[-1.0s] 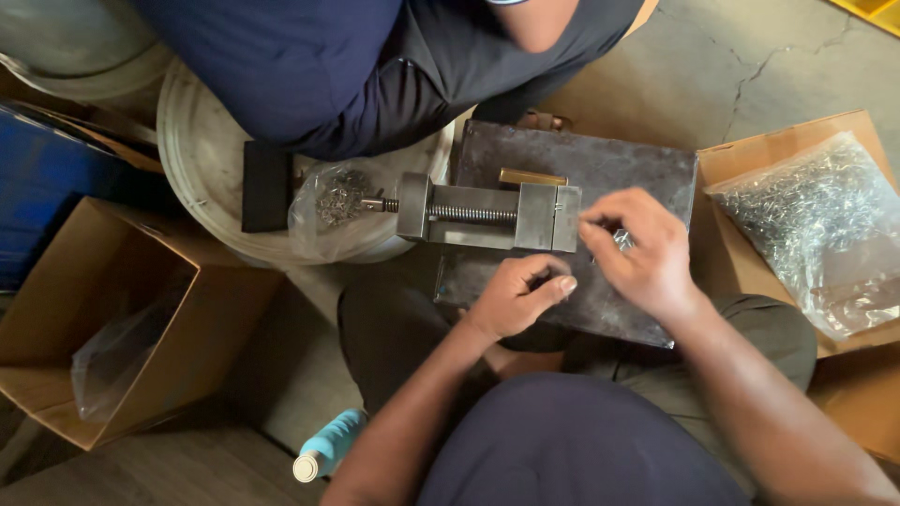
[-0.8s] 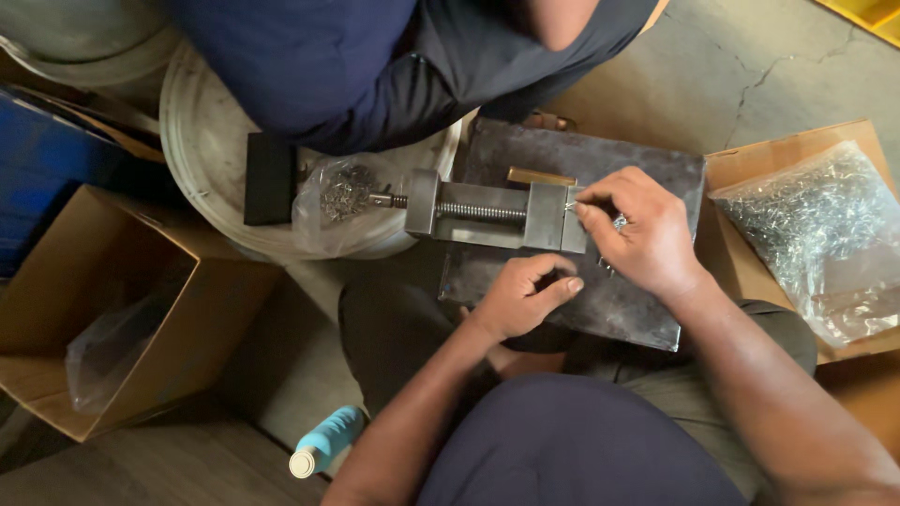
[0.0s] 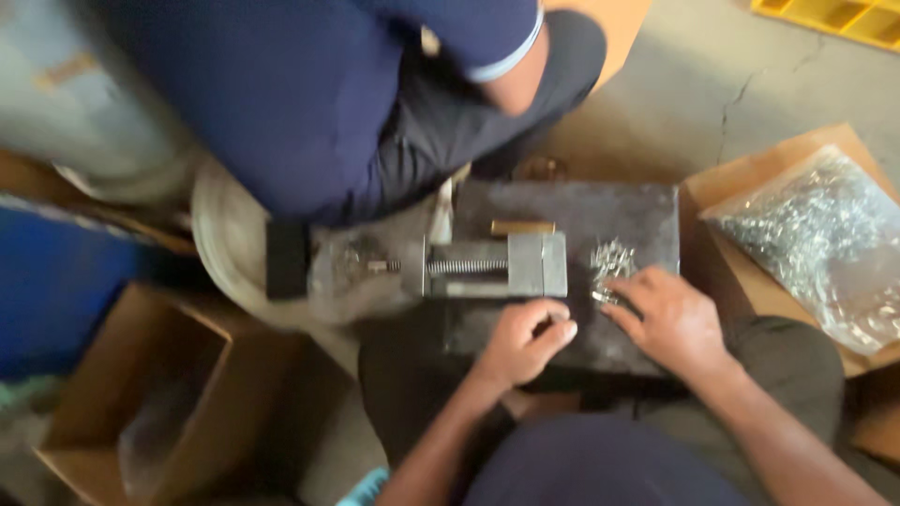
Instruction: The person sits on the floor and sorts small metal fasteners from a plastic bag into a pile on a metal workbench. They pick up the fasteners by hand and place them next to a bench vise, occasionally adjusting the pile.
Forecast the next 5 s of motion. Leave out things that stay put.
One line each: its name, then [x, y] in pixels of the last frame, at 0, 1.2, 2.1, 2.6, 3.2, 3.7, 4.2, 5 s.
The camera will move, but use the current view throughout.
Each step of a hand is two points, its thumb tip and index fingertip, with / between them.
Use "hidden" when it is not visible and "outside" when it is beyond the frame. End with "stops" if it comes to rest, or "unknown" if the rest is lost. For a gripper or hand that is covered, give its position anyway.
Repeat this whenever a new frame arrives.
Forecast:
small silver metal pin: hidden [581, 305] [581, 308] [582, 303] [580, 306] [589, 259] [543, 232] [545, 226]
left hand: [571, 329]/[566, 321] [575, 315]/[574, 305] [577, 322]/[578, 311] [575, 315]/[575, 312] [571, 313]/[572, 309] stops
right hand: [607, 306]/[613, 286] [586, 308]/[587, 299] [585, 312]/[586, 304] [586, 311]/[586, 301] [586, 312]/[589, 305] [591, 268]/[594, 261] [552, 237]/[552, 229] [564, 241]/[562, 231]

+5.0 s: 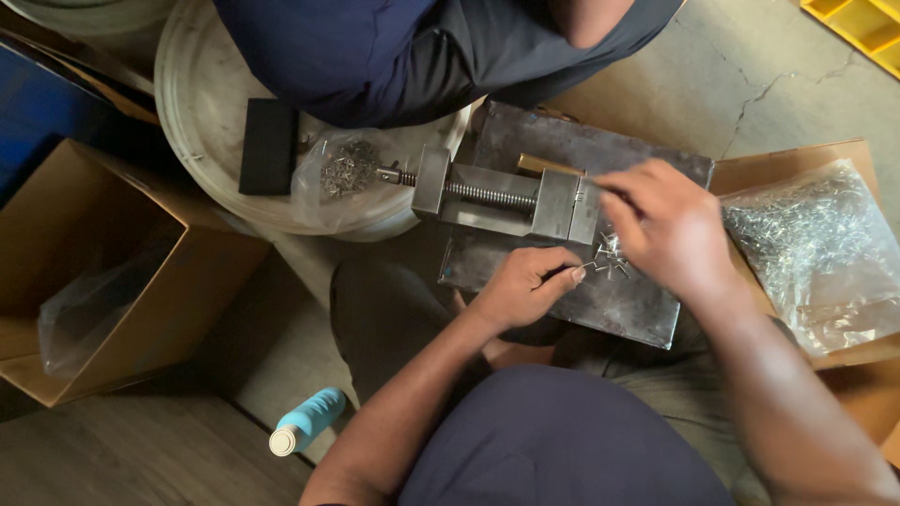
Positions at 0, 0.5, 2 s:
small silver metal pin: [589, 179] [591, 266] [625, 232]
thin metal wire pin: [588, 263] [581, 266] [587, 286]
right hand: [607, 199]/[607, 188] [595, 273]/[594, 261] [631, 241]/[632, 231]

